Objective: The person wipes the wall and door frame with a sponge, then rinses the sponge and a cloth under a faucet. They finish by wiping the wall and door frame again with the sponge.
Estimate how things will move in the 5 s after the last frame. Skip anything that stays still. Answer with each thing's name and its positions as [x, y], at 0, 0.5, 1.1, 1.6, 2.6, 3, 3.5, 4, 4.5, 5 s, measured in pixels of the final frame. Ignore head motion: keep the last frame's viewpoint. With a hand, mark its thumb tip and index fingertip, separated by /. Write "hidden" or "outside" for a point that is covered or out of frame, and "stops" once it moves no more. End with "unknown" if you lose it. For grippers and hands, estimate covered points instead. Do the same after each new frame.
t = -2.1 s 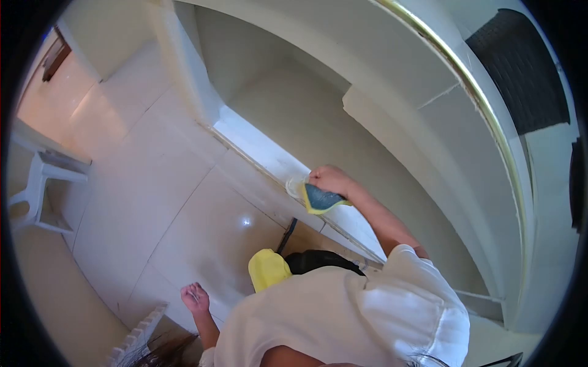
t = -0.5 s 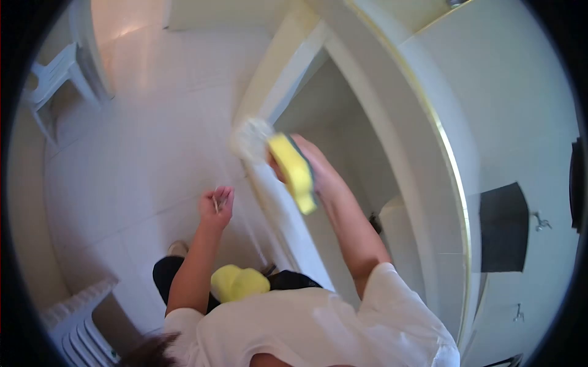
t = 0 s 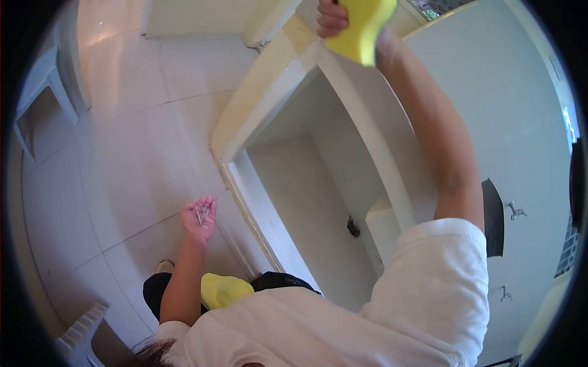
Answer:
yellow and green sponge: [362, 28] [347, 69] [340, 69] [354, 62] outside outside outside outside outside outside
clear plastic cup: [264, 94] [294, 46] [311, 61] [310, 66] outside outside outside outside outside outside
small bits of stick debris: [201, 215] [202, 210] [212, 235] [194, 271] [129, 20] outside outside outside outside [316, 6]
cream screen door with metal grille: hidden [362, 30] [362, 30] [362, 30] [362, 30] [362, 30] [362, 30] [362, 30] [366, 22] [381, 28]
left hand: [196, 200]/[198, 202] [194, 198]/[201, 195] [207, 224]/[214, 222] [189, 255]/[193, 259] unknown
right hand: outside/[332, 7] [328, 42]/[318, 55] [329, 56]/[319, 62] [337, 56]/[327, 65] outside outside outside outside outside outside

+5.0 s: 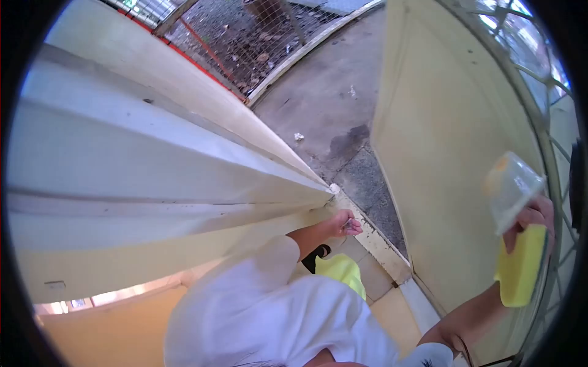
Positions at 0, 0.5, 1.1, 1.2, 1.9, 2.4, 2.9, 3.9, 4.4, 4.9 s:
yellow and green sponge: [523, 265] [537, 243] [534, 241] [530, 241] [508, 224] [517, 193] [434, 345] [220, 354] hidden hidden
clear plastic cup: [512, 189] [528, 175] [520, 180] [518, 177] [506, 159] hidden hidden hidden hidden hidden
small bits of stick debris: [349, 224] [310, 113] hidden hidden hidden hidden hidden hidden hidden hidden
cream screen door with metal grille: [501, 138] [497, 99] [509, 133] [515, 150] [523, 212] [519, 200] [522, 210] outside stops
left hand: [353, 213]/[359, 221] [331, 114]/[334, 105] [381, 121]/[382, 120] [381, 124]/[383, 116] [523, 203]/[528, 155] [427, 105]/[429, 102] [413, 200]/[413, 199] outside outside outside
right hand: [520, 215]/[522, 209] [534, 193]/[530, 199] [538, 195]/[530, 196] [538, 195]/[528, 197] [526, 181]/[516, 187] [531, 166]/[519, 193] [453, 337]/[442, 344] [217, 362]/[224, 358] outside outside

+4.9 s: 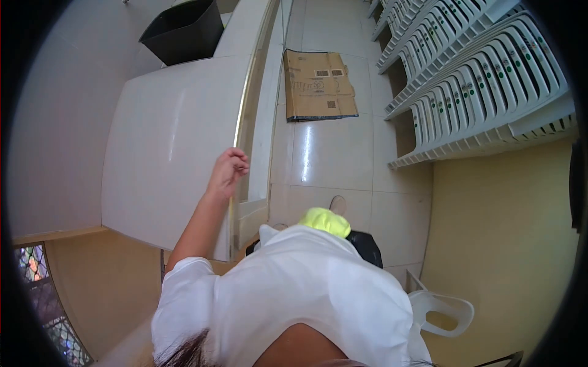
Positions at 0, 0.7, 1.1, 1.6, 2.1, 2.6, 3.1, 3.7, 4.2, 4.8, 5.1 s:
yellow and green sponge: hidden [411, 128] [422, 86] [402, 55] [406, 46] [391, 41] [335, 31] [277, 39] [256, 68] [332, 35] outside
left hand: [242, 162]/[242, 153] [254, 74]/[245, 68] [247, 36]/[237, 32] [254, 29]/[241, 29] [254, 31]/[241, 30] outside outside outside outside outside outside
right hand: [406, 258]/[392, 262] [411, 107]/[409, 123] [421, 69]/[414, 78] [398, 41]/[395, 51] [402, 34]/[399, 42] [391, 36]/[386, 39] [334, 26]/[333, 32] [280, 40]/[279, 38] [260, 67]/[257, 67] [332, 35]/[331, 35] outside

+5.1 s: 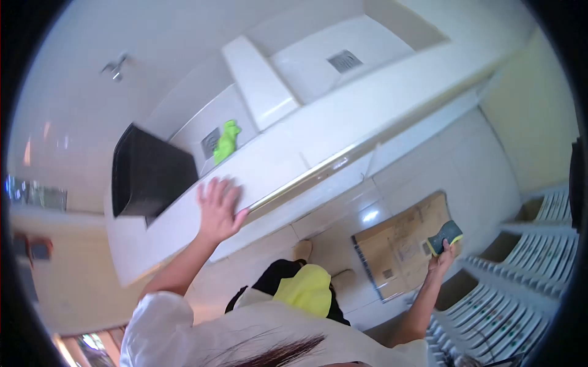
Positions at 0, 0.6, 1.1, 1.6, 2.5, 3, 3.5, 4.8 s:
yellow and green sponge: [445, 238] [292, 72] [237, 71] [206, 77] [165, 106] [164, 109] [171, 105] [167, 115]
left hand: [248, 208]/[237, 187] [214, 207]/[205, 186] [97, 127]/[90, 114] [108, 67]/[107, 63] [162, 115]/[169, 118] [166, 117]/[168, 113] [167, 109]/[168, 105] [162, 119]/[169, 104]
right hand: [443, 239]/[447, 234] [298, 70]/[301, 60] [237, 66]/[242, 60] [205, 71]/[206, 71] [162, 105]/[163, 104] [151, 99]/[156, 94] [166, 102]/[165, 100] [162, 112]/[164, 110]

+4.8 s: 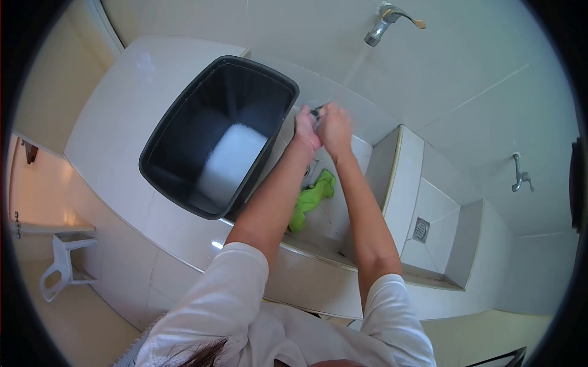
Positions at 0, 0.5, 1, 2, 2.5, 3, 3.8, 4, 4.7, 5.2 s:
yellow and green sponge: [317, 115] [326, 121] [325, 110] [326, 113] [333, 110] [322, 112] [298, 132] [312, 119] [328, 127] [300, 171]
lime green cloth: [311, 197] [311, 197] [311, 197] [311, 197] [311, 197] [311, 197] [311, 197] [311, 197] [311, 202] [329, 123]
left hand: [304, 102]/[328, 103] [303, 99]/[329, 104] [301, 100]/[318, 99] [315, 104]/[327, 103] [329, 91]/[338, 96] [316, 134]/[317, 135] [320, 110]/[332, 109] [325, 108]/[339, 110] [325, 106]/[332, 111] [303, 177]/[295, 166]
right hand: [323, 113]/[325, 112] [336, 110]/[337, 111] [339, 97]/[332, 99] [327, 110]/[327, 99] [348, 113]/[349, 107] [336, 103]/[324, 101] [308, 148]/[304, 132] [322, 131]/[319, 119] [302, 195]/[317, 182] [329, 118]/[331, 107]

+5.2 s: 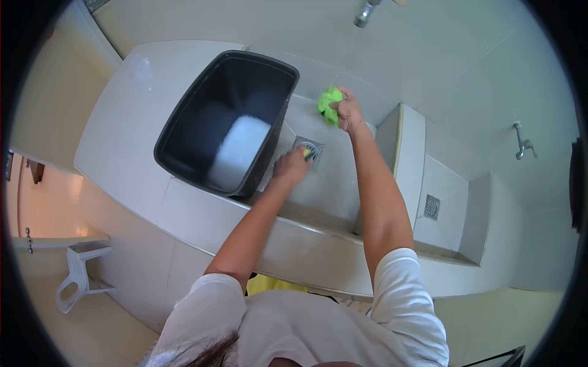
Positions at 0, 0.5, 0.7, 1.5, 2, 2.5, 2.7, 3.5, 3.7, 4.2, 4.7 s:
yellow and green sponge: [307, 153] [301, 206] [302, 194] stops
lime green cloth: [330, 104] [302, 119] [308, 101] [334, 109] [364, 143] [360, 142] [350, 116] [332, 107] [329, 106] [323, 104] [325, 120]
left hand: [310, 157]/[302, 148] [299, 204]/[310, 200] [306, 168]/[309, 154] [308, 101]/[303, 105] [329, 81]/[328, 84] [335, 92]/[344, 105] [316, 95]/[328, 99] [311, 85]/[322, 87] [307, 93]/[315, 96] [324, 106]/[315, 103] [328, 90]/[329, 97]
right hand: [330, 101]/[330, 90] [327, 89]/[331, 85] [328, 88]/[329, 82] [348, 92]/[349, 87] [348, 143]/[357, 137] [350, 141]/[342, 138] [357, 99]/[348, 96] [344, 103]/[345, 99] [342, 102]/[336, 97] [338, 87]/[338, 82] [331, 105]/[332, 114]

